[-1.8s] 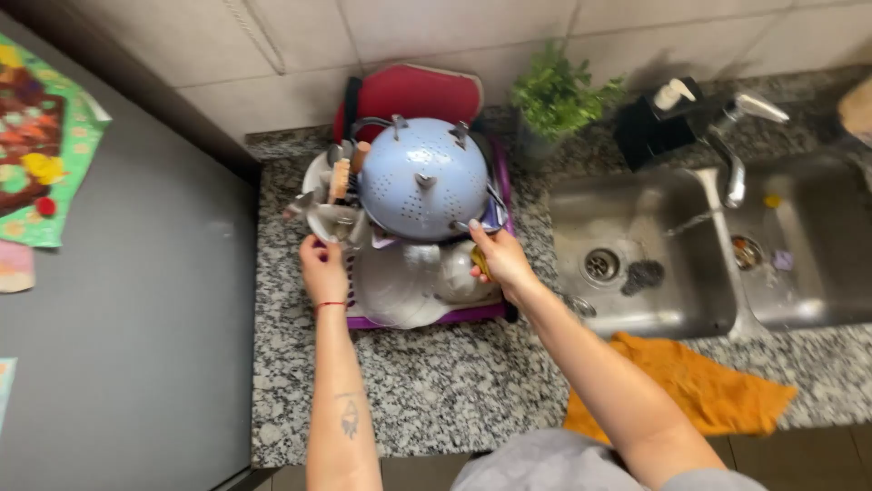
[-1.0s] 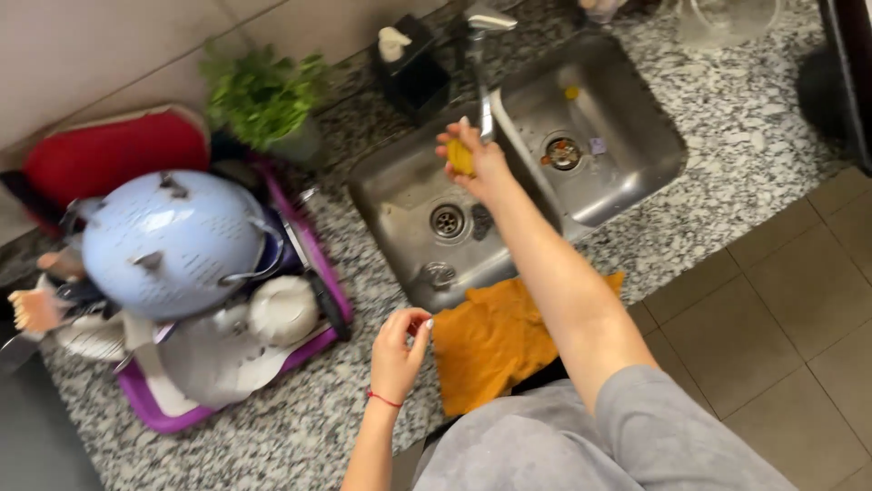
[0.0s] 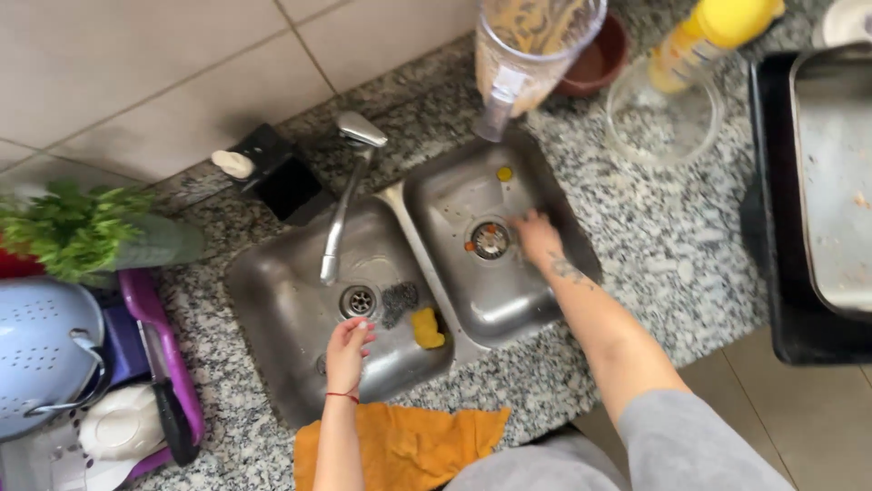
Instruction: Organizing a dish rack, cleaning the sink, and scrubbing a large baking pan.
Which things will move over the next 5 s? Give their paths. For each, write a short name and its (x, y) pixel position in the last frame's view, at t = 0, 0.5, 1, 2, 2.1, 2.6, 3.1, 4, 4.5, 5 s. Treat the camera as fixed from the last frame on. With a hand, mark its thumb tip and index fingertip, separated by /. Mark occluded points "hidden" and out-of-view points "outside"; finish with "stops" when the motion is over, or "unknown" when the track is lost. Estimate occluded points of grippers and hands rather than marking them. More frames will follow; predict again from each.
small lilac plastic clip: (446, 257) (343, 280) (344, 282) (402, 359) (401, 364) (350, 290) (336, 286) (335, 284) (335, 292) (343, 287)
left hand: (365, 325)/(364, 320) (344, 297)/(324, 268) (341, 302)/(322, 277) (405, 375)/(405, 353) (401, 374)/(402, 362) (347, 294)/(340, 287) (327, 293)/(319, 283) (337, 294)/(338, 291) (335, 295)/(339, 291) (340, 295)/(346, 289)
right hand: (521, 231)/(511, 226) (339, 275)/(334, 269) (342, 286)/(338, 284) (317, 273)/(325, 288) (334, 280)/(340, 292) (350, 283)/(349, 279) (342, 290)/(342, 281) (337, 286)/(344, 277) (329, 297)/(331, 284) (332, 297)/(333, 279)

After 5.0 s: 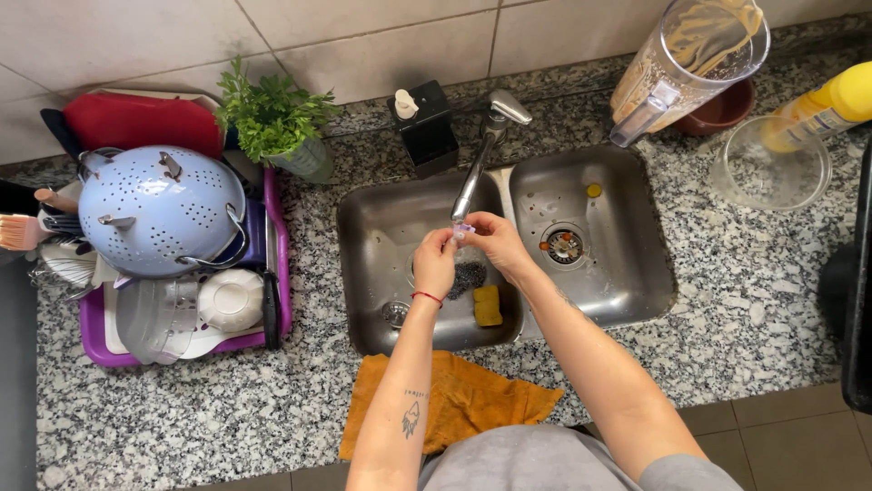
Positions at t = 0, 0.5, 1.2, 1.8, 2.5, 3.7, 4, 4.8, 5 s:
small lilac plastic clip: (463, 230) (448, 234) (474, 228) (382, 218) (270, 206) stops
round metal sink strainer: (564, 245) hidden hidden hidden (561, 248) (541, 248) (523, 267) (537, 261) (545, 254)
left hand: (454, 239)/(459, 236) (433, 239)/(436, 243) (461, 240)/(459, 224) (254, 195)/(262, 204) (463, 300)/(467, 297) (500, 236)/(513, 217) (506, 236)/(523, 224) (527, 265)/(518, 255) (530, 262)/(522, 256)
right hand: (452, 237)/(455, 222) (451, 232)/(455, 217) (484, 210)/(484, 207) (520, 263)/(517, 256) (572, 252)/(566, 251) (546, 250)/(547, 241) (529, 262)/(527, 258) (557, 249)/(544, 256) (562, 248)/(552, 256)

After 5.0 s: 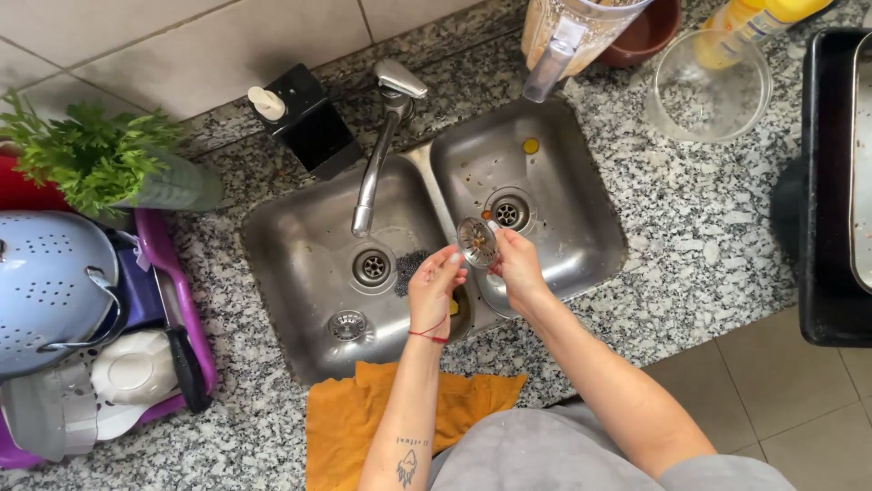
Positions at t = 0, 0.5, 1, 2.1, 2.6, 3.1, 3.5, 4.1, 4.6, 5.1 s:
round metal sink strainer: (477, 241) (468, 249) (534, 261) (533, 247) stops
orange food scraps: hidden (449, 273) (402, 277) (435, 275) (444, 246) (423, 269) (427, 271) (438, 279) (422, 284) (446, 261)
left hand: (459, 256)/(452, 247) (461, 262)/(459, 251) (396, 254)/(399, 250) (430, 253)/(435, 247) (434, 224)/(441, 222) (414, 249)/(422, 246) (418, 249)/(425, 247) (425, 256)/(435, 255) (412, 262)/(419, 261) (434, 238)/(443, 236)
right hand: (494, 231)/(485, 241) (478, 232)/(478, 248) (542, 254)/(543, 256) (539, 224)/(540, 221) (484, 217)/(483, 214) (471, 244)/(472, 260) (467, 247)/(487, 259) (463, 275)/(465, 271) (484, 219)/(495, 202) (459, 240)/(449, 233)

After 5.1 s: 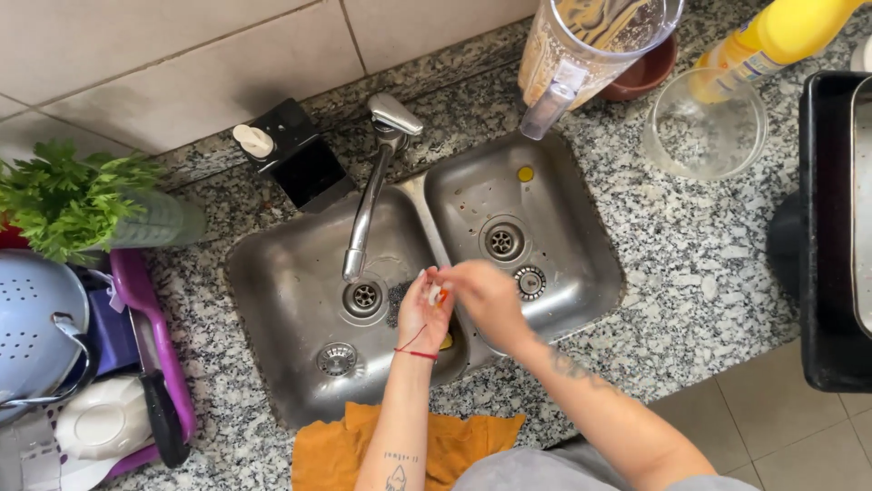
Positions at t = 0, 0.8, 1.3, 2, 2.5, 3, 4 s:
orange food scraps: (437, 295) (411, 320) (405, 332) (412, 325) (408, 330) (404, 335) (406, 337)
left hand: (425, 273)/(435, 270) (396, 299)/(407, 298) (392, 311)/(402, 309) (399, 304)/(408, 302) (403, 287)/(408, 288) (388, 314)/(398, 312) (391, 317)/(402, 315)
right hand: (452, 281)/(441, 275) (495, 219)/(480, 202) (464, 233)/(460, 230) (441, 255)/(447, 247) (414, 319)/(407, 315) (501, 249)/(493, 244) (506, 247)/(501, 238)

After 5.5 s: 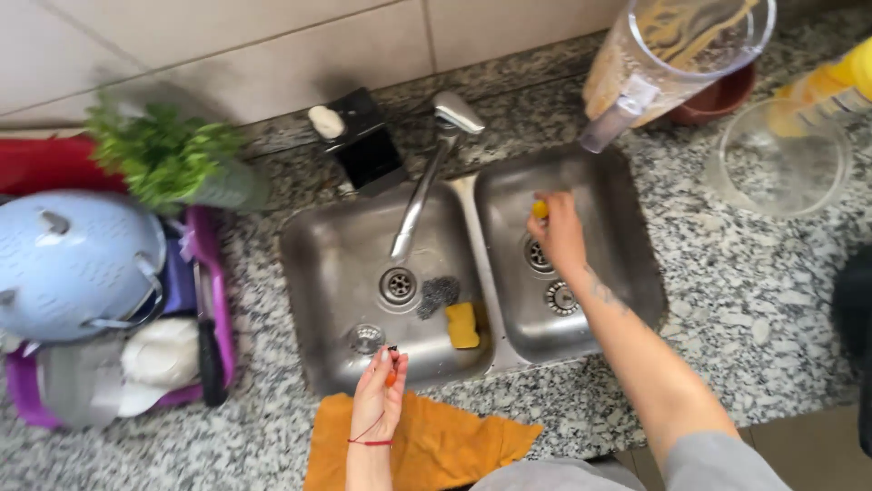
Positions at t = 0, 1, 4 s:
orange food scraps: (391, 374) (338, 401) outside
small yellow cap: (540, 207) (403, 257) hidden
left hand: (387, 356)/(387, 350) (333, 380)/(336, 372) outside
right hand: (533, 219)/(536, 196) (386, 265)/(391, 259) outside

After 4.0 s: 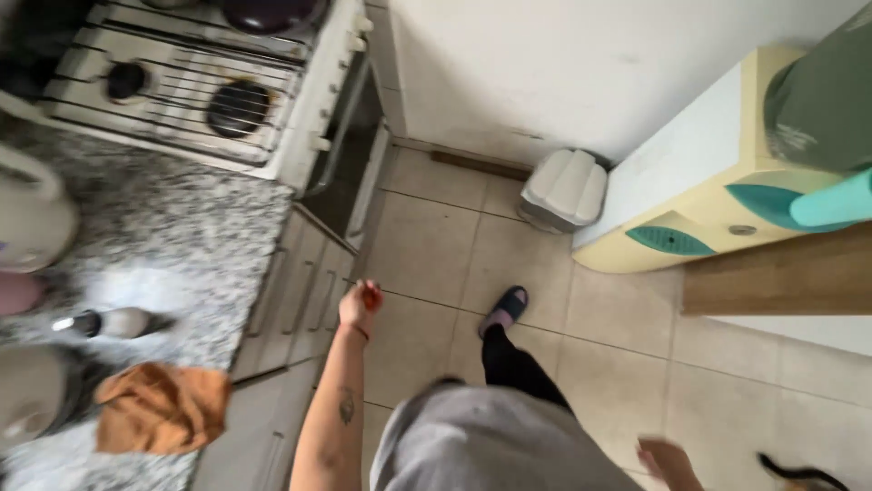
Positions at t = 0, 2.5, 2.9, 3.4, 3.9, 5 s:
wire oven rack: (177, 93) (177, 93) (177, 93) (233, 72) (162, 78) (458, 67)
oven door: (349, 143) (349, 143) (349, 143) hidden hidden (402, 144)
left hand: (361, 280)/(367, 283) (468, 279)/(454, 281) (312, 181)/(310, 187) (248, 139)/(240, 141) (240, 150)/(227, 153) (411, 190)/(418, 192)
right hand: (642, 443)/(640, 437) (617, 194)/(609, 188) (445, 72)/(437, 76) (298, 63)/(295, 49) (239, 32)/(226, 16) (514, 79)/(516, 69)

